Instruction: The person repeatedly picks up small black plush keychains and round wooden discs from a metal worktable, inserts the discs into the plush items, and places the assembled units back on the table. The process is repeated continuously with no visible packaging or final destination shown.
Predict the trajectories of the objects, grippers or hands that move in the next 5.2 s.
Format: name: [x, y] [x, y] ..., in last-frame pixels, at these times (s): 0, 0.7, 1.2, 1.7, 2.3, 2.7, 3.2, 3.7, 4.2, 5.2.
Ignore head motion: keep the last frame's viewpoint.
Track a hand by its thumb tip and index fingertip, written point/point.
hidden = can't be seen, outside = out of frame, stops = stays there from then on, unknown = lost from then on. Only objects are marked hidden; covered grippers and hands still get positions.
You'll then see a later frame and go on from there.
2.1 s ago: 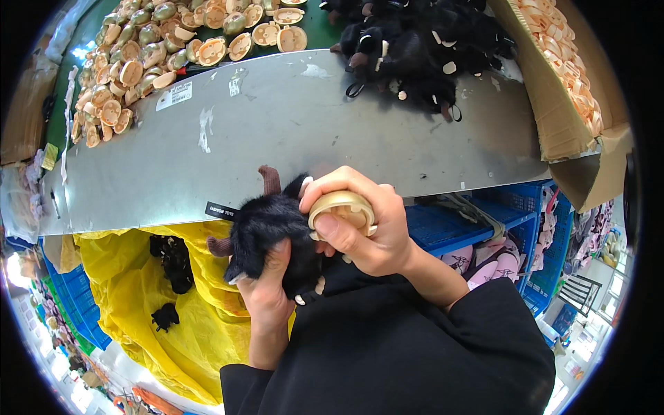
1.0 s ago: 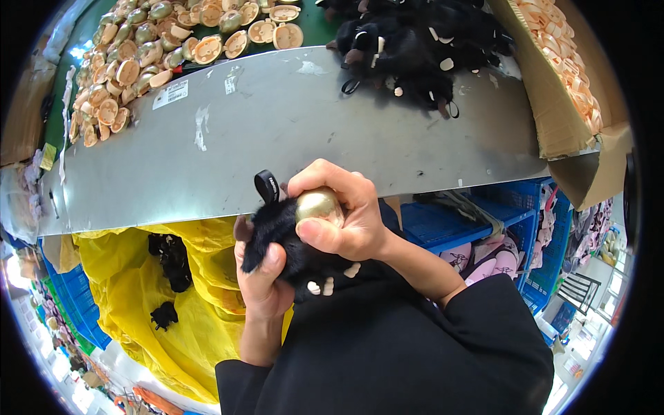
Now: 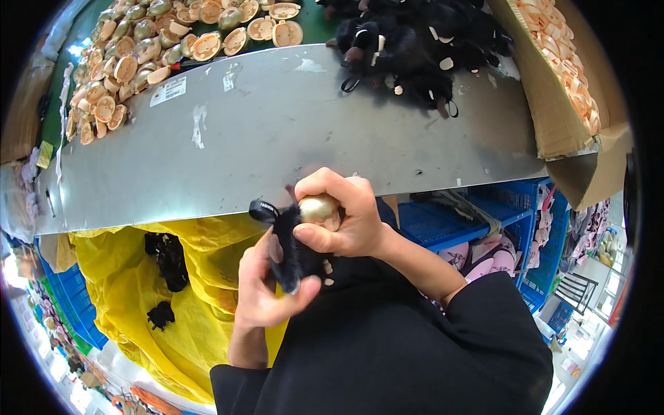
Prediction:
black plush keychain: [296, 247] [298, 248] [282, 230] [277, 230] [278, 207] [266, 210] [294, 239] [297, 257] [312, 271] [294, 284]
gold domed shell: [320, 211] [320, 212] [316, 225] [305, 219] [298, 190] [307, 212] [319, 240] [325, 269] [323, 303] hidden
left hand: [313, 269]/[308, 225] [286, 252]/[294, 223] [284, 230]/[280, 209] [283, 224]/[273, 216] [283, 211]/[273, 199] [277, 211]/[257, 210] [299, 249]/[278, 230] [302, 267]/[282, 249] [305, 297]/[283, 249] [292, 279]/[272, 300]
right hand: [291, 238]/[299, 200] [317, 215]/[301, 190] [307, 246]/[302, 195] [277, 231]/[288, 184] [277, 190]/[289, 163] [270, 197]/[272, 170] [342, 240]/[286, 208] [353, 277]/[288, 236] [319, 297]/[322, 268] [325, 295]/[329, 282]

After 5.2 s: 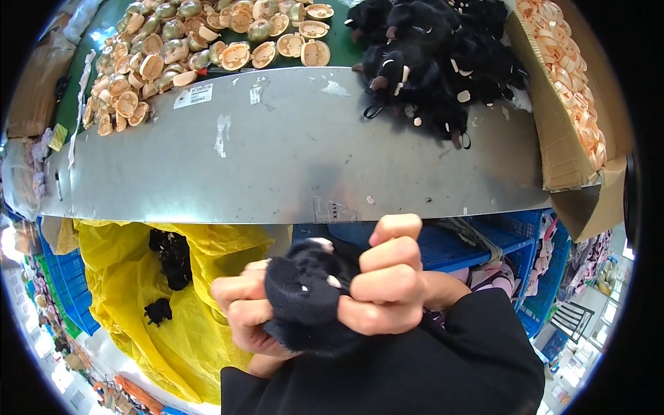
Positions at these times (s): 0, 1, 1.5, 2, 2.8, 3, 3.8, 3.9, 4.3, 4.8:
black plush keychain: [307, 296] [324, 255] [331, 261] [352, 270] [298, 222] [281, 219] [300, 225] [294, 230] [278, 246] [292, 259]
cream slotted disc: hidden hidden hidden hidden hidden hidden [364, 228] [347, 245] [307, 240] [287, 231]
left hand: [306, 291]/[284, 308] [313, 272]/[291, 274] [311, 263]/[296, 267] [335, 288]/[334, 227] [282, 226]/[267, 212] [269, 230]/[246, 202] [315, 239]/[295, 208] [315, 241]/[295, 212] [313, 247]/[297, 219] [332, 248]/[277, 215]
right hand: [334, 308]/[341, 296] [320, 284]/[302, 222] [322, 282]/[305, 261] [350, 254]/[330, 286] [558, 71]/[562, 75] [547, 71]/[552, 69] [387, 233]/[370, 189] [349, 250]/[337, 214] [308, 246]/[319, 214] [284, 212]/[310, 225]

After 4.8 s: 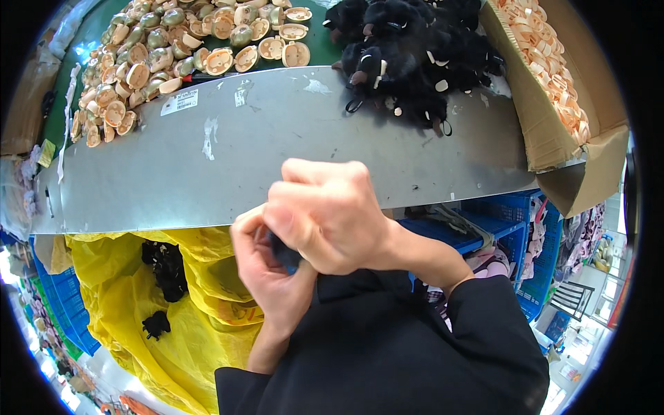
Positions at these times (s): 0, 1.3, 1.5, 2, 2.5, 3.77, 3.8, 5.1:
black plush keychain: [285, 252] [270, 207] [232, 209] [146, 294] hidden hidden hidden hidden
black plush keychain: [381, 68] [381, 68] [381, 68] [381, 68] [381, 68] [381, 68] [381, 68] [282, 148]
gold domed shell: hidden hidden hidden hidden hidden [447, 149] [447, 150] [410, 175]
left hand: [324, 240]/[268, 211] [289, 227]/[275, 231] [250, 231]/[246, 237] [149, 309]/[139, 312] [174, 276]/[167, 273] [235, 234]/[231, 228] [238, 227]/[234, 220] [259, 116]/[251, 121]
right hand: [274, 203]/[301, 216] [277, 164]/[277, 167] [236, 162]/[236, 162] [169, 62]/[168, 48] [172, 62]/[155, 50] [455, 132]/[445, 119] [458, 135]/[448, 116] [364, 178]/[367, 139]

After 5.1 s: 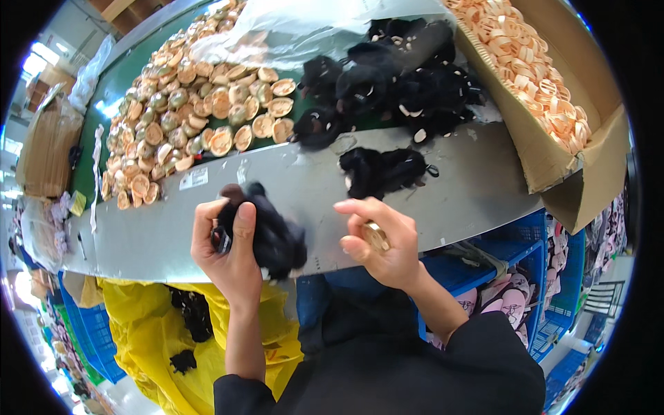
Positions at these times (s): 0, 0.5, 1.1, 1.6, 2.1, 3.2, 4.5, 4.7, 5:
black plush keychain: [261, 230] [266, 279] [258, 281] [272, 302] [275, 303] [271, 310] [258, 288] [254, 285] [264, 292]
gold domed shell: [375, 238] [305, 269] [301, 312] [305, 276] [302, 271] [297, 281] [283, 281] [278, 277] [292, 291]
left hand: [242, 208]/[238, 210] [256, 275]/[233, 252] [261, 322]/[266, 269] [241, 289]/[260, 267] [231, 295]/[236, 265] [271, 332]/[260, 270] [273, 294]/[266, 284] [254, 291]/[258, 273] [261, 297]/[272, 278]
right hand: [333, 245]/[333, 212] [272, 274]/[279, 271] [283, 314]/[272, 298] [274, 284]/[280, 284] [269, 279]/[286, 285] [268, 290]/[280, 289] [274, 307]/[269, 261] [271, 307]/[252, 274] [271, 311]/[268, 270]

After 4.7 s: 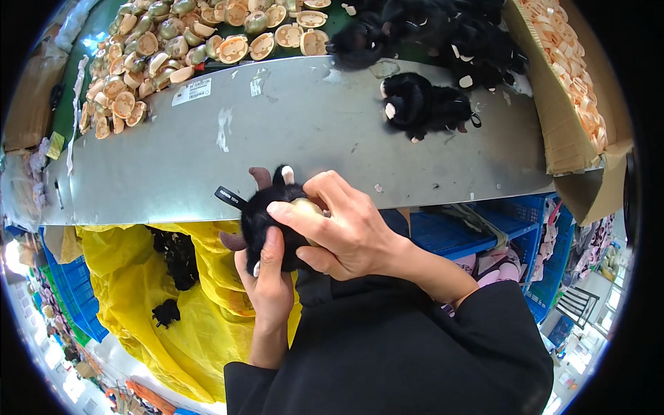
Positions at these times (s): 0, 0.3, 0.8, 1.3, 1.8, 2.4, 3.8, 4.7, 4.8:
black plush keychain: [275, 223] [289, 233] [307, 256] [303, 249] [286, 232] [292, 220] [326, 299] [299, 247] [302, 246]
gold domed shell: [307, 214] [321, 233] [326, 206] [311, 201] [321, 229] [318, 209] hidden hidden hidden
left hand: [268, 231]/[273, 207] [279, 240]/[292, 215] [293, 280]/[290, 213] [315, 278]/[297, 220] [289, 245]/[282, 220] [300, 226]/[286, 224] [322, 291]/[299, 281] [339, 261]/[286, 244] [340, 246]/[292, 232]
right hand: [292, 254]/[273, 207] [290, 259]/[294, 204] [301, 222]/[302, 208] [302, 206]/[297, 195] [305, 257]/[304, 203] [295, 214]/[300, 178] [343, 308]/[354, 305] [313, 308]/[327, 273] [321, 294]/[330, 261]

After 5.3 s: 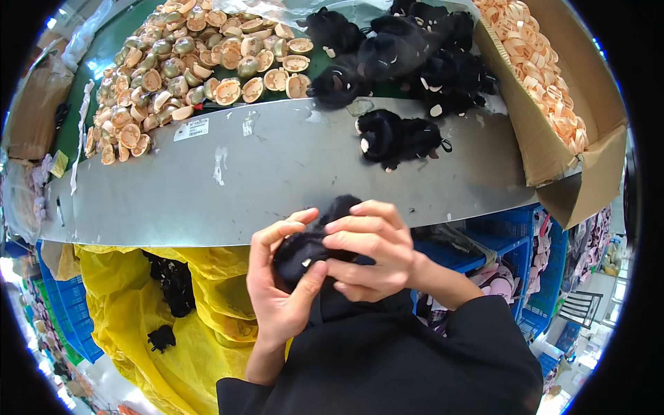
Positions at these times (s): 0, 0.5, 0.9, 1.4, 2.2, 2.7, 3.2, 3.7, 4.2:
black plush keychain: [316, 247] [306, 261] [306, 268] [310, 272] [273, 278] [293, 308] [262, 286] [288, 273] [291, 287]
cream slotted disc: hidden hidden [536, 81] [532, 53] [284, 261] [293, 262] [301, 264] [309, 265] [314, 286]
left hand: [327, 264]/[303, 227] [285, 265]/[267, 221] [289, 272]/[282, 249] [289, 275]/[280, 249] [300, 261]/[278, 244] [294, 268]/[292, 264] [295, 279]/[290, 261] [312, 272]/[301, 260] [301, 274]/[290, 272]
right hand: [339, 274]/[333, 264] [532, 76]/[537, 65] [532, 80]/[534, 77] [533, 57]/[530, 41] [261, 253]/[270, 240] [247, 289]/[251, 251] [253, 313]/[235, 244] [293, 210]/[299, 241] [303, 240]/[308, 267]

